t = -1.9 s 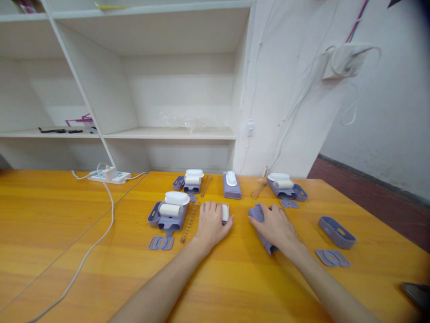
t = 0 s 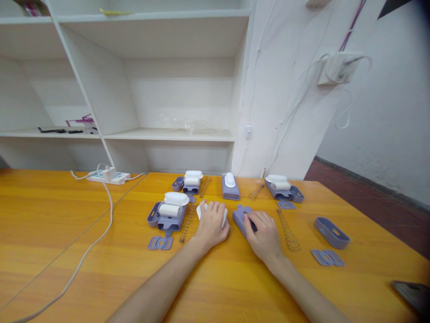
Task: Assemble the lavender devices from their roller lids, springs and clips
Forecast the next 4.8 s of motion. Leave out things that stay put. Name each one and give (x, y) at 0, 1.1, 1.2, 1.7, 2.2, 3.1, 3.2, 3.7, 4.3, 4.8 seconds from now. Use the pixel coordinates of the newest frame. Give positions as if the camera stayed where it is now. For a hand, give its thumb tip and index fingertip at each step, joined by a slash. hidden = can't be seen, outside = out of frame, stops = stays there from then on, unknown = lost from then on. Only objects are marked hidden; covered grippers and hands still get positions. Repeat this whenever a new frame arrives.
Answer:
lavender device body: (247, 223) (243, 224) (243, 224) (250, 227) (243, 224) (237, 221) (237, 220) (237, 216) stops
white roller: (224, 218) hidden hidden (261, 210) (266, 211) (260, 213) (260, 213) (257, 214) stops
left hand: (227, 220)/(227, 211) (233, 227)/(238, 221) (234, 229)/(240, 222) (248, 244)/(249, 221) (248, 241)/(239, 225) (247, 236)/(235, 210) (248, 235)/(236, 209) (246, 231)/(234, 207) (243, 229)/(234, 206) (242, 228)/(233, 207)
right hand: (247, 218)/(244, 220) (237, 232)/(234, 209) (238, 230)/(234, 210) (261, 208)/(265, 197) (269, 207)/(275, 198) (259, 208)/(259, 205) (260, 208)/(259, 205) (258, 208)/(254, 202) (245, 224)/(254, 200) (244, 225)/(252, 202)

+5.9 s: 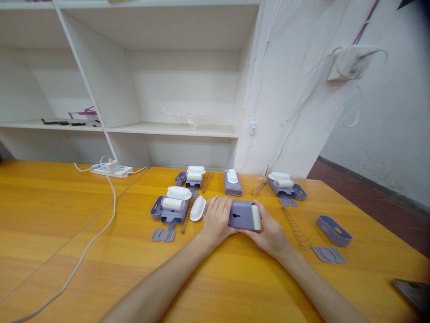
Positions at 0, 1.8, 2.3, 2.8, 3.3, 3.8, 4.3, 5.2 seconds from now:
lavender device body: (236, 214) (242, 228) (242, 232) (237, 216) (237, 209) (237, 210) (239, 211) (241, 214)
white roller: (256, 217) (260, 232) (262, 239) (253, 212) (253, 204) (254, 206) (255, 206) (258, 212)
clear plastic cap: (214, 207) (214, 207) (230, 202) (247, 198) (263, 193) (256, 187) (260, 203) (259, 210)
left hand: (244, 226)/(235, 201) (250, 248)/(238, 207) (251, 256)/(239, 211) (247, 231)/(233, 199) (239, 218)/(234, 193) (239, 221)/(236, 195) (243, 223)/(238, 196) (247, 228)/(241, 200)

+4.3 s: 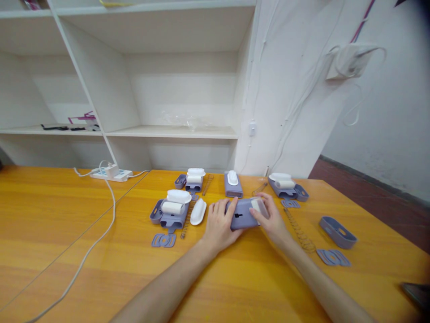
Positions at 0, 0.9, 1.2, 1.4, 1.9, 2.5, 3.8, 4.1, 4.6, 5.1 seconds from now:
white roller: (256, 208) (259, 215) (259, 212) (261, 209) (260, 213) (262, 212) (257, 216) (258, 216) (257, 217) hidden
white oval lid: (198, 212) (198, 212) (198, 212) (198, 212) (198, 212) (203, 217) (229, 207) (231, 209) (233, 208) (239, 210)
clear plastic cap: (260, 207) (258, 215) (260, 212) (262, 209) (261, 213) (263, 212) (259, 216) (259, 216) (258, 217) hidden
left hand: (244, 227)/(238, 199) (248, 232)/(242, 203) (249, 233)/(240, 203) (249, 233)/(240, 205) (247, 229)/(242, 212) (226, 211)/(227, 206) (237, 218)/(242, 210) (233, 215)/(238, 207) (231, 212)/(234, 204) (233, 214)/(240, 208)
right hand: (252, 209)/(255, 195) (244, 218)/(253, 200) (248, 212)/(256, 196) (254, 207)/(259, 199) (253, 209)/(259, 203) (256, 209)/(261, 203) (250, 214)/(257, 206) (251, 214)/(258, 206) (251, 215)/(257, 207) (249, 218)/(249, 205)

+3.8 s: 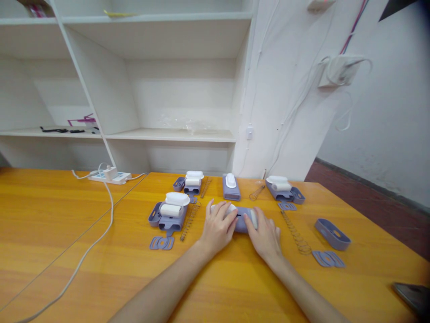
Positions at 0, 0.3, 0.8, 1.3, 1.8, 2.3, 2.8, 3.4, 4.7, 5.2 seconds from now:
white oval lid: (227, 209) (229, 211) (230, 210) (236, 212) stops
left hand: (234, 220)/(239, 212) (230, 218)/(236, 209) (229, 215)/(232, 207) (231, 217)/(237, 210) (229, 215)/(227, 204) (229, 216)/(229, 205) (230, 218)/(228, 203) (230, 219)/(229, 205) (241, 229)/(228, 206) (241, 228)/(228, 205)
right hand: (247, 216)/(254, 209) (248, 216)/(255, 208) (248, 217)/(254, 210) (247, 220)/(246, 208) (243, 223)/(242, 207) (242, 223)/(242, 208) (241, 220)/(242, 209) (242, 220)/(242, 208) (239, 227)/(246, 203) (238, 227)/(245, 203)

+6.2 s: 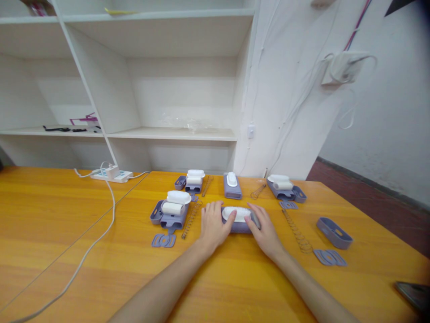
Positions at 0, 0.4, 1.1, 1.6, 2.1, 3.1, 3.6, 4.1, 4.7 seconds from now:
lavender oval end cap: (334, 232) (334, 232) (334, 232) (330, 235) (327, 231) (278, 227) stops
flat lavender clip plate: (330, 257) (330, 257) (330, 257) (330, 257) (330, 257) (330, 257) (324, 258) (322, 251) (268, 201)
long metal spring: (191, 221) (191, 221) (195, 226) (199, 227) stops
left hand: (234, 212)/(226, 205) (244, 223)/(228, 210) (234, 213)/(226, 206) (247, 231)/(231, 203) stops
right hand: (248, 218)/(248, 205) (249, 217)/(247, 205) (272, 204)/(269, 196) (313, 210)/(318, 206) (314, 215)/(315, 211) (289, 212)/(292, 215) (340, 267)/(326, 257) (316, 246)/(316, 244) (264, 200)/(267, 201)

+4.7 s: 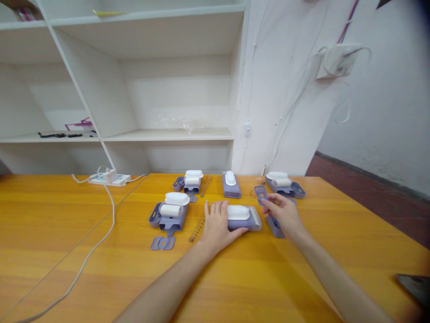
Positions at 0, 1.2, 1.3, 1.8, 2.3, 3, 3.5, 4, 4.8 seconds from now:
flat lavender clip plate: (263, 200) (261, 204) (261, 204) (265, 196) (282, 193) (267, 196) (262, 201) (259, 204) (257, 207)
left hand: (247, 230)/(231, 202) (246, 229)/(231, 202) (246, 229)/(231, 202) (246, 227)/(230, 201) (243, 224)/(229, 202) (234, 216)/(224, 201) stops
right hand: (261, 199)/(264, 199) (264, 195)/(264, 202) (264, 195)/(264, 201) (267, 198)/(265, 199) (284, 193)/(284, 194) (266, 198)/(267, 203) (261, 203)/(263, 211) (258, 206)/(263, 216) (257, 208)/(262, 219)

